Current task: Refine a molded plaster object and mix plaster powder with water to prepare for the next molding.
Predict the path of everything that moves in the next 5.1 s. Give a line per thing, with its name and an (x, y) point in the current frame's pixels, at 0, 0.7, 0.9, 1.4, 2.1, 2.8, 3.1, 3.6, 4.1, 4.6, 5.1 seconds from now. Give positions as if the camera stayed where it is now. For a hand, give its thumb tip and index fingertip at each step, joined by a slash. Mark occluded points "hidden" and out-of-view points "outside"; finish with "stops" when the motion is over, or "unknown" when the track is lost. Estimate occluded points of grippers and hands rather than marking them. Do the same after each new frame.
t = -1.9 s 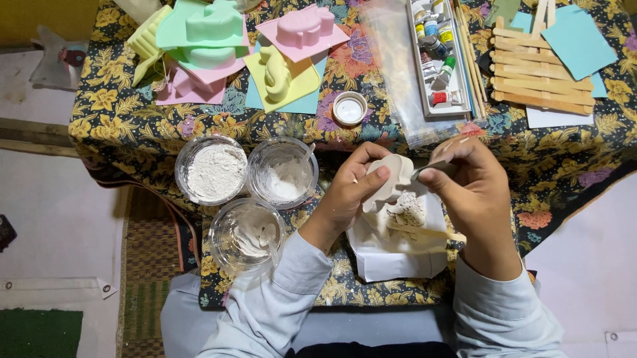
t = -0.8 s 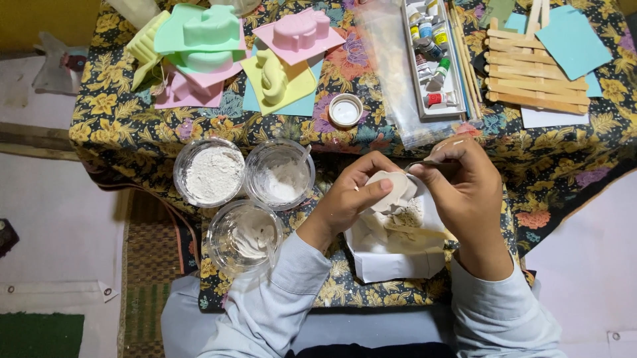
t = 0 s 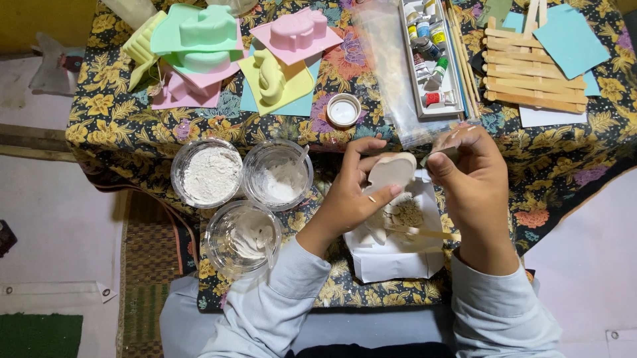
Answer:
white plaster fish: (390, 174) (381, 168) (382, 173) (378, 172) (378, 174) (380, 177) (381, 179) (380, 178) (389, 189) (386, 186) (386, 184)
small gray-green sandpaper piece: (440, 155) (448, 160) (440, 164) (418, 181) (411, 189) (414, 181) (418, 169) (415, 178) (420, 172) stops
left hand: (395, 189)/(379, 142) (376, 174)/(369, 139) (369, 169)/(369, 150) (371, 163)/(370, 148) (375, 165)/(368, 143) (381, 171)/(375, 145) (382, 171)/(377, 146) (382, 171)/(382, 142) (395, 190)/(395, 144) (389, 188)/(384, 151) (393, 187)/(390, 151)
right hand: (432, 151)/(446, 151) (443, 159)/(451, 155) (436, 166)/(444, 156) (406, 189)/(417, 174) (392, 189)/(403, 183) (400, 181)/(412, 178) (412, 164)/(428, 165) (401, 175)/(416, 174) (411, 171)/(425, 172) (404, 170)/(420, 170) (413, 165)/(431, 168)

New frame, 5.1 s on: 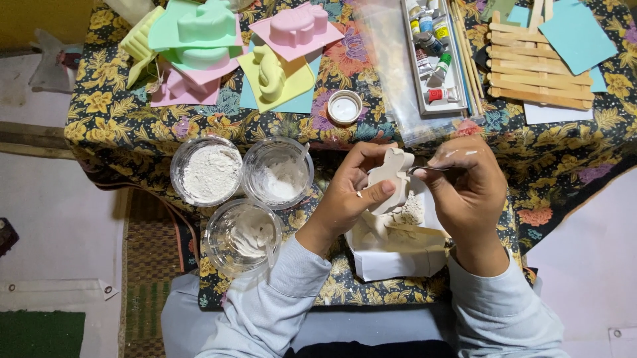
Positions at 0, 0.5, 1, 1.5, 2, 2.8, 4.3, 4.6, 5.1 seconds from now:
white plaster fish: (389, 181) (389, 184) (389, 185) (392, 196) (388, 195) (386, 198) (381, 170) stops
small gray-green sandpaper piece: (426, 168) (427, 167) (429, 164) (428, 168) (428, 172) (442, 169) stops
left hand: (396, 185)/(393, 148) (394, 185)/(393, 153) (396, 191)/(402, 157) (394, 202)/(405, 171) (385, 197)/(397, 172) (387, 205)/(405, 175) (387, 174)/(377, 161) stops

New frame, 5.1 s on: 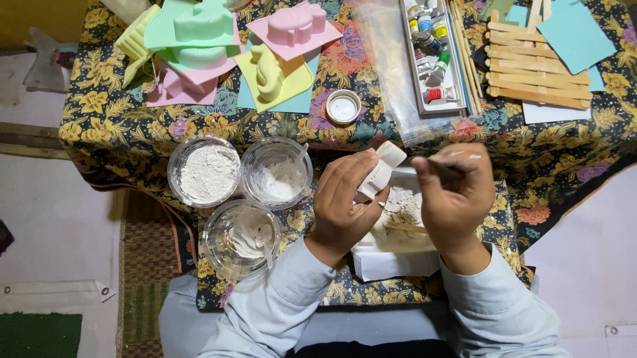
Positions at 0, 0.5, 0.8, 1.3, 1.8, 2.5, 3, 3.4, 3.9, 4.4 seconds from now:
white plaster fish: (381, 170) (388, 174) (389, 176) (397, 187) (385, 195) (415, 159) (385, 156) (396, 190) (403, 220) (386, 177)
small gray-green sandpaper piece: (440, 169) (432, 169) (440, 166) (437, 139) (389, 164) (427, 136) (406, 135) (413, 161) (434, 189) (411, 191)
left hand: (386, 174)/(377, 160) (388, 179)/(384, 168) (381, 183)/(382, 174) (386, 193)/(387, 196) (381, 208)/(389, 214) (388, 203)/(375, 158) (374, 165)/(378, 149) (388, 214)/(381, 186) (390, 242)/(389, 199) (389, 177)/(381, 167)
right hand: (417, 156)/(435, 160) (410, 161)/(431, 165) (428, 156)/(443, 159) (442, 142)/(460, 107) (428, 176)/(395, 180) (445, 159)/(428, 152) (415, 165)/(399, 150) (450, 201)/(413, 180) (455, 247)/(425, 204) (395, 187)/(403, 192)

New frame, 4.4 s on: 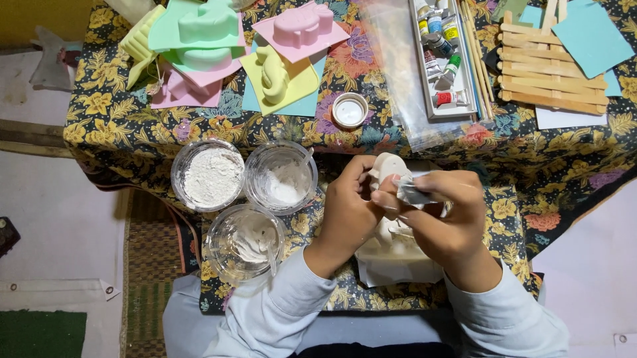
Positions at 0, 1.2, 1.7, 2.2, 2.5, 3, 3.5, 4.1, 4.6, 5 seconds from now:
white plaster fish: (389, 177) (378, 190) (387, 192) (382, 188) (376, 174) (383, 191) (375, 180) (372, 174) (364, 169) (365, 170)
small gray-green sandpaper piece: (414, 192) (421, 188) (432, 179) (436, 174) (437, 164) (445, 169) (417, 172) (411, 174) (403, 182) (401, 180)
left hand: (392, 177)/(384, 167) (365, 169)/(391, 162) (377, 167)/(393, 171) (374, 161)/(397, 161) (355, 149)/(385, 139) (372, 181)/(407, 160) (356, 161)/(379, 154) (351, 153)/(371, 149) (337, 151)/(361, 143) (337, 154)/(359, 144)
right hand: (398, 187)/(406, 193) (438, 194)/(449, 185) (422, 173)/(443, 160) (431, 169)/(452, 154) (432, 159)/(446, 148) (440, 163)/(454, 152) (407, 168)/(426, 145) (395, 172)/(420, 138) (386, 178)/(414, 141) (388, 177)/(413, 141)

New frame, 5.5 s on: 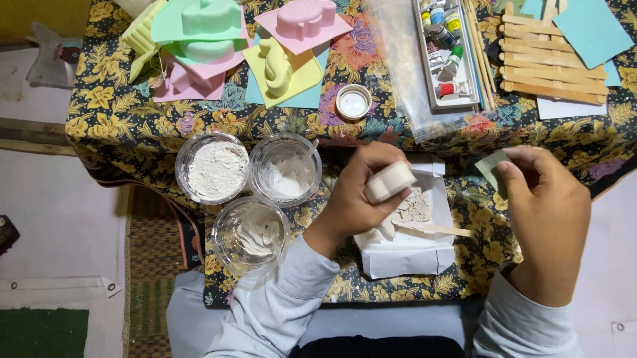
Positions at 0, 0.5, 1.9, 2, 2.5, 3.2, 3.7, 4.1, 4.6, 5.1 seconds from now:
white plaster fish: (389, 183) (402, 171) (376, 152) (376, 153) (377, 153) (382, 155) (385, 157) (392, 164) (393, 164) (395, 170)
small gray-green sandpaper piece: (493, 168) (457, 195) stops
plaster-coated wooden craft stick: (432, 229) (416, 225) (412, 183) (406, 169) (404, 175) (398, 182) (398, 178) (429, 163) (436, 164) (432, 162)
left hand: (411, 193)/(398, 162) (419, 184)/(421, 148) (353, 148)/(380, 109) (353, 149)/(380, 109) (358, 149)/(380, 110) (355, 144)/(384, 111) (364, 150)/(388, 115) (375, 159)/(399, 122) (382, 170)/(400, 124) (410, 192)/(405, 134)
right hand: (505, 166)/(505, 155) (421, 228)/(430, 222) (422, 184)/(425, 175) (420, 176)/(419, 162) (417, 177)/(413, 168) (410, 184)/(412, 174) (411, 179)/(408, 171) (436, 171)/(440, 161) (447, 168)/(446, 160) (441, 163)/(436, 156)

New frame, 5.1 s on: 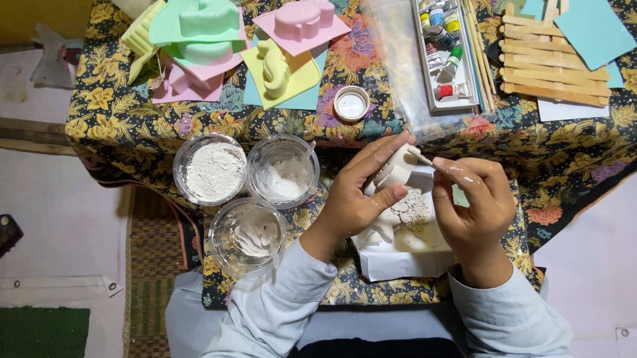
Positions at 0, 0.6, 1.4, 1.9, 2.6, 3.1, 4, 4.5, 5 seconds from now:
white plaster fish: (395, 170) (392, 168) (393, 166) (393, 159) (386, 156) (384, 156) (381, 161) (392, 178) (387, 174)
plaster-coated wooden craft stick: (430, 162) (419, 172) (419, 174) (409, 180) (400, 184) (398, 184) (437, 175) (437, 177) (421, 183)
left hand: (410, 192)/(406, 134) (407, 186)/(400, 131) (408, 189)/(398, 128) (377, 164)/(388, 124) (375, 159)/(384, 122) (373, 159)/(382, 121) (359, 144)/(388, 133) (384, 167)/(406, 154) (381, 161)/(406, 148)
right hand: (442, 164)/(437, 156) (432, 173)/(427, 169) (430, 179)/(429, 173) (419, 179)/(415, 175) (415, 183)/(401, 180) (413, 185)/(400, 182) (445, 177)/(445, 171) (443, 175)/(444, 170) (427, 180)/(423, 179)

